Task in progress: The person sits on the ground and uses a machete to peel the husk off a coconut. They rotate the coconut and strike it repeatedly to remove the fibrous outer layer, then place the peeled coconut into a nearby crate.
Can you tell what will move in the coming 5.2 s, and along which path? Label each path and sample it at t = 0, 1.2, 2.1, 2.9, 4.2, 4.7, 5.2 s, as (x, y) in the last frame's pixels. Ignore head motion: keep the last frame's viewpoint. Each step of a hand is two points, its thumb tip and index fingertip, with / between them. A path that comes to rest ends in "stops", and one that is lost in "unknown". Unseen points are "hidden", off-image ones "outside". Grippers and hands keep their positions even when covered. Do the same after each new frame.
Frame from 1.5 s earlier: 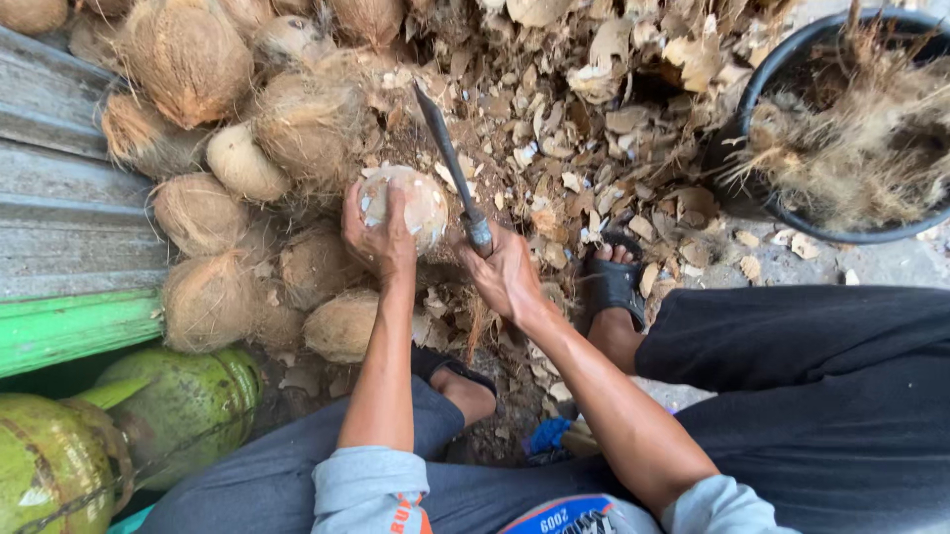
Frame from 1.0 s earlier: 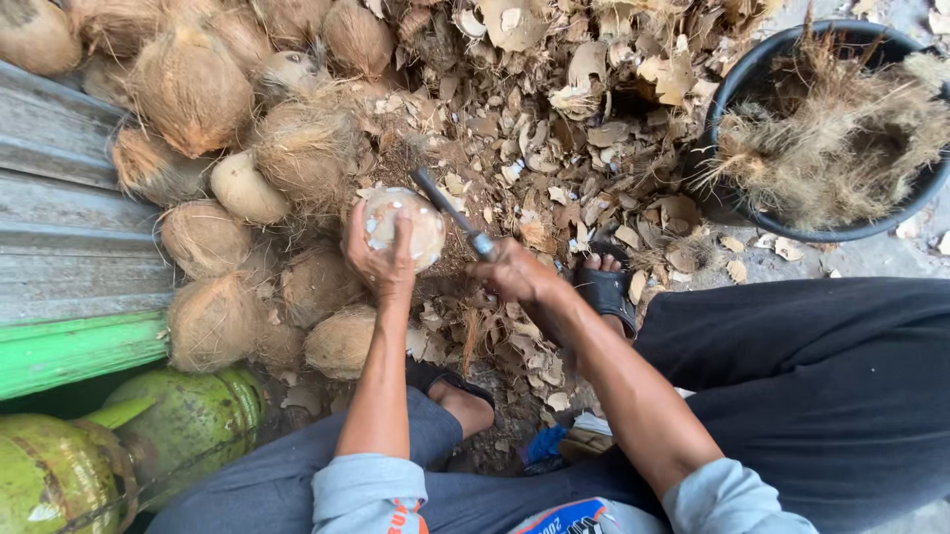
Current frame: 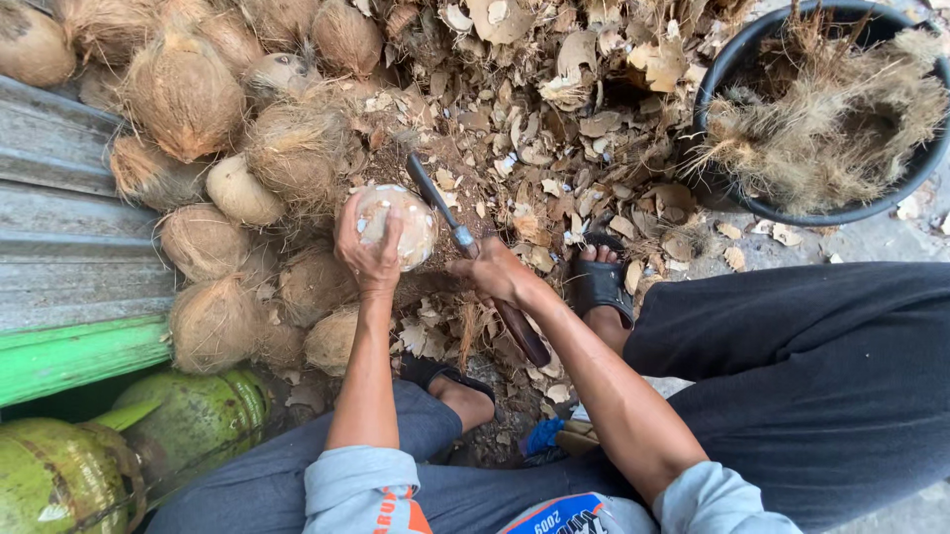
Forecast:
machete with wooden handle: (462, 237) (449, 246) (456, 245) (460, 245) (461, 228) (482, 209) (464, 235)
left hand: (391, 215)/(366, 192) (356, 192)/(349, 205) (370, 195)/(348, 207) (420, 211)/(339, 177) (389, 193)/(381, 193) (394, 189)/(357, 172) (351, 182)/(359, 195)
right hand: (457, 271)/(472, 277) (440, 266)/(444, 274) (457, 256)/(472, 258) (448, 259)/(461, 270) (450, 248)/(476, 256) (457, 229)/(476, 244) (450, 249)/(470, 250)

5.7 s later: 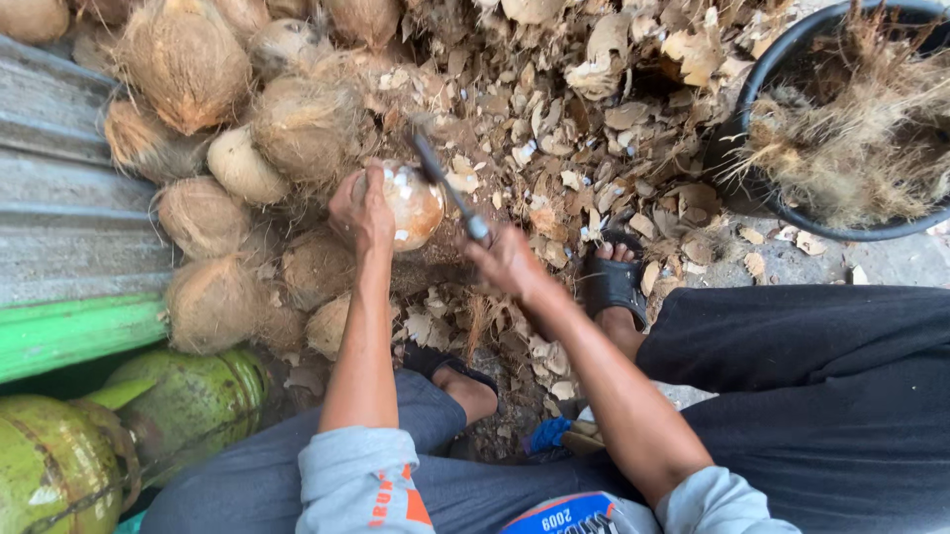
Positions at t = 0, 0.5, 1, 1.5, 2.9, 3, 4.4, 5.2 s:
machete with wooden handle: (473, 224) (477, 243) (474, 235) (463, 245) (454, 262) (450, 260) (459, 251) (467, 234)
peeled coconut with white patches: (399, 208) (399, 214) (399, 209) (382, 225) (396, 216) (395, 216) (383, 229) (388, 216)
left hand: (370, 165)/(373, 180) (363, 156)/(371, 176) (370, 169)/(378, 180) (358, 196)/(350, 205) (385, 189)/(356, 189) (385, 190)/(357, 191) (371, 188)/(360, 190) (382, 184)/(360, 191)
right hand: (471, 250)/(467, 255) (460, 237)/(463, 232) (473, 249)/(471, 255) (449, 264)/(474, 276) (459, 274)/(462, 277) (459, 272)/(463, 276) (460, 261)/(461, 265) (456, 244)/(460, 254)

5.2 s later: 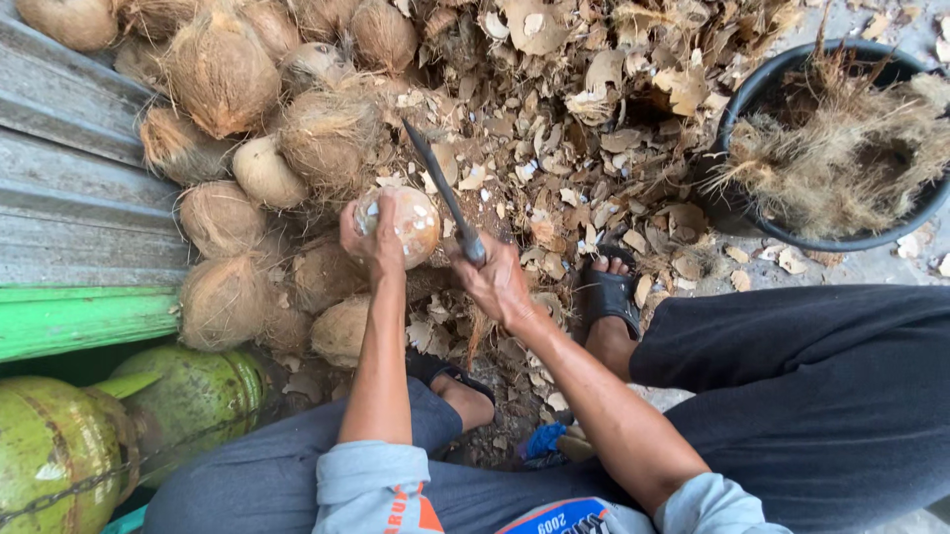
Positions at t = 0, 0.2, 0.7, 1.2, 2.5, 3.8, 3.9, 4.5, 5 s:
machete with wooden handle: (472, 246) (468, 253) (483, 265) (468, 259) (464, 261) (473, 240) (472, 241) (478, 289) (474, 269)
peeled coconut with white patches: (396, 227) (398, 232) (387, 242) (391, 237) (394, 245) (390, 237) (392, 236) (397, 270) (390, 241)
left hand: (393, 196)/(371, 202) (399, 196)/(368, 194) (382, 219)/(361, 212) (385, 209)/(356, 211) (376, 220)/(366, 214) (397, 230)/(363, 216) (397, 226)/(363, 212) (387, 229)/(363, 217) (375, 216)/(360, 213)
right hand: (461, 256)/(464, 266) (467, 266)/(470, 275) (465, 288)/(491, 292) (462, 274)/(463, 281) (464, 281)/(468, 287) (463, 271)/(467, 273) (461, 270)/(466, 273) (468, 292)/(474, 270) (459, 291)/(471, 297)

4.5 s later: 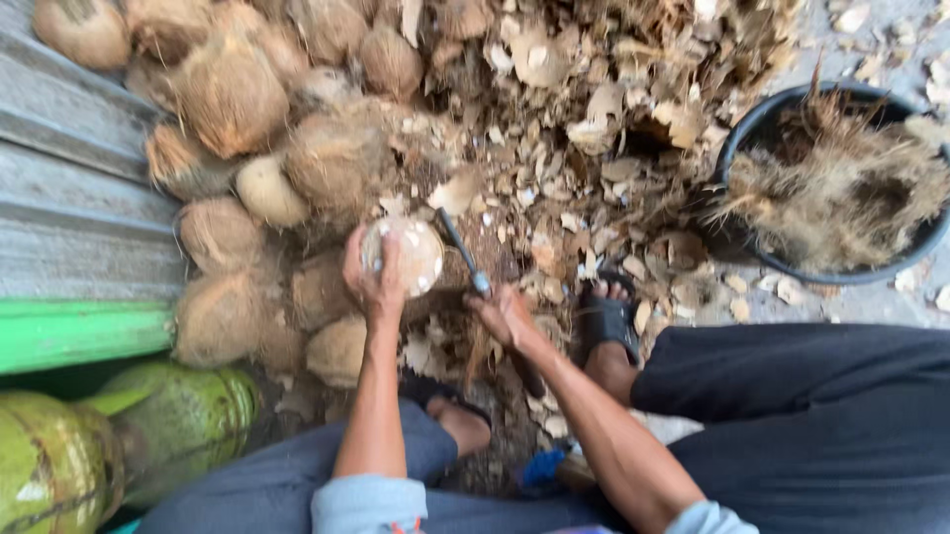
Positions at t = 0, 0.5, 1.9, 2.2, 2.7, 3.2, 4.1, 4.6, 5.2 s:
machete with wooden handle: (479, 280) (476, 259) (479, 250) (469, 264) (471, 250) (464, 247) (458, 264) (473, 252) (463, 249)
peeled coconut with white patches: (399, 258) (393, 228) (401, 233) (397, 242) (385, 243) (386, 238) (376, 247) (378, 232) (382, 232)
left hand: (392, 216)/(366, 203) (379, 202)/(362, 198) (389, 205)/(367, 198) (379, 218)/(364, 199) (359, 218)/(354, 206) (360, 216)/(356, 209) (368, 220)/(344, 214) (351, 196)/(339, 210) (356, 200)/(354, 202)
right hand: (470, 283)/(476, 261) (460, 281)/(472, 288) (462, 260)/(478, 276) (463, 284)/(470, 285) (458, 269)/(465, 277) (456, 262)/(460, 264) (453, 287)/(472, 293) (466, 256)/(465, 259) (458, 261)/(467, 265)

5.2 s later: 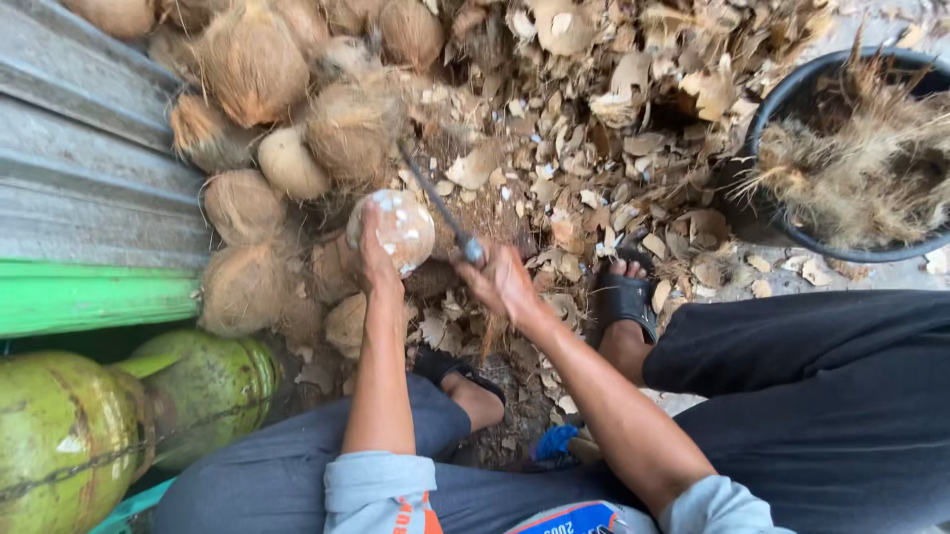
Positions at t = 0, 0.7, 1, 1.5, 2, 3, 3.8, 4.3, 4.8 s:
machete with wooden handle: (469, 248) (481, 241) (480, 239) (498, 250) (498, 248) (492, 239) (466, 247) (555, 176) (491, 228)
peeled coconut with white patches: (390, 231) (403, 257) (127, 361) outside outside outside (143, 533) stops
tan oval fibrous coconut: (365, 325) (365, 325) (365, 325) (365, 325) (365, 325) (365, 325) (365, 325) (367, 298) (374, 301)
left hand: (364, 200)/(364, 202) (444, 256)/(366, 214) (218, 321)/(75, 274) outside outside (193, 533)/outside (394, 318)/(327, 285) (406, 317)/(353, 279) (390, 294)/(338, 262)
right hand: (464, 260)/(473, 264) (464, 262)/(477, 270) (467, 261)/(482, 269) (477, 271)/(493, 278) (479, 267)/(493, 275) (472, 254)/(483, 263) (462, 259)/(475, 254) (532, 193)/(541, 201) (482, 249)/(497, 245)

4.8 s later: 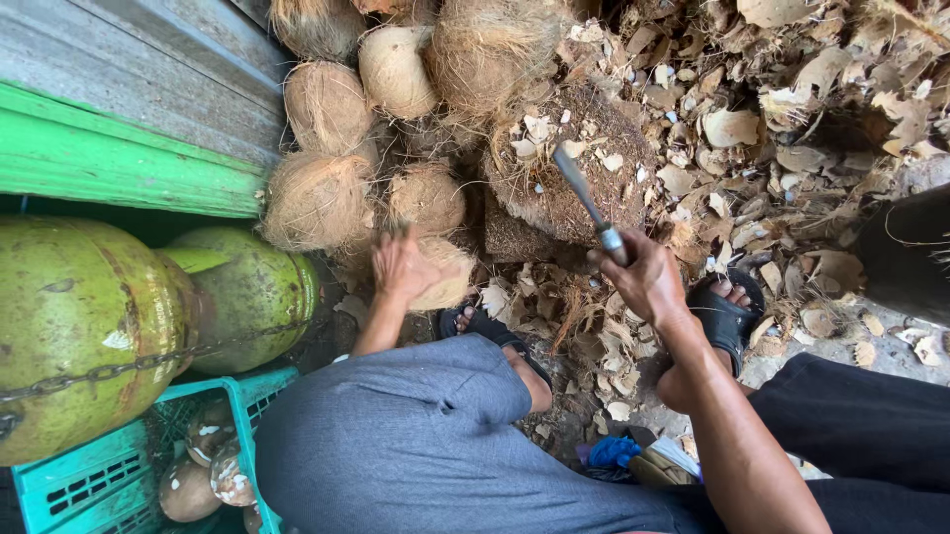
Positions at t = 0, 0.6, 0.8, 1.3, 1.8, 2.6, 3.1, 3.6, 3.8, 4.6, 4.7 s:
machete with wooden handle: (610, 239) (597, 262) (591, 254) (584, 256) (585, 250) (584, 247) (577, 253) (594, 245) (606, 228) (755, 263) (787, 239)
smooth pale coconut: (398, 71) (398, 71) (398, 71) (398, 71) (398, 71) (398, 71) (401, 73) (391, 64) (453, 73) (573, 194) (579, 190)
left hand: (455, 271)/(408, 220) (458, 232)/(426, 163) (458, 223)/(409, 160) (444, 249)/(391, 198) (353, 221)/(278, 165) (419, 146)/(379, 42) (425, 129)/(376, 46) (406, 122)/(342, 20) (459, 130)/(392, 14) (576, 157)/(537, 125) (563, 148)/(541, 132)
right hand: (594, 259)/(609, 258) (584, 270)/(601, 271) (582, 268)/(601, 265) (577, 275)/(594, 256) (581, 265)/(597, 252) (583, 256)/(592, 250) (576, 256)/(586, 258) (584, 265)/(590, 258) (596, 247)/(593, 247) (725, 265)/(725, 268) (753, 255)/(746, 263)

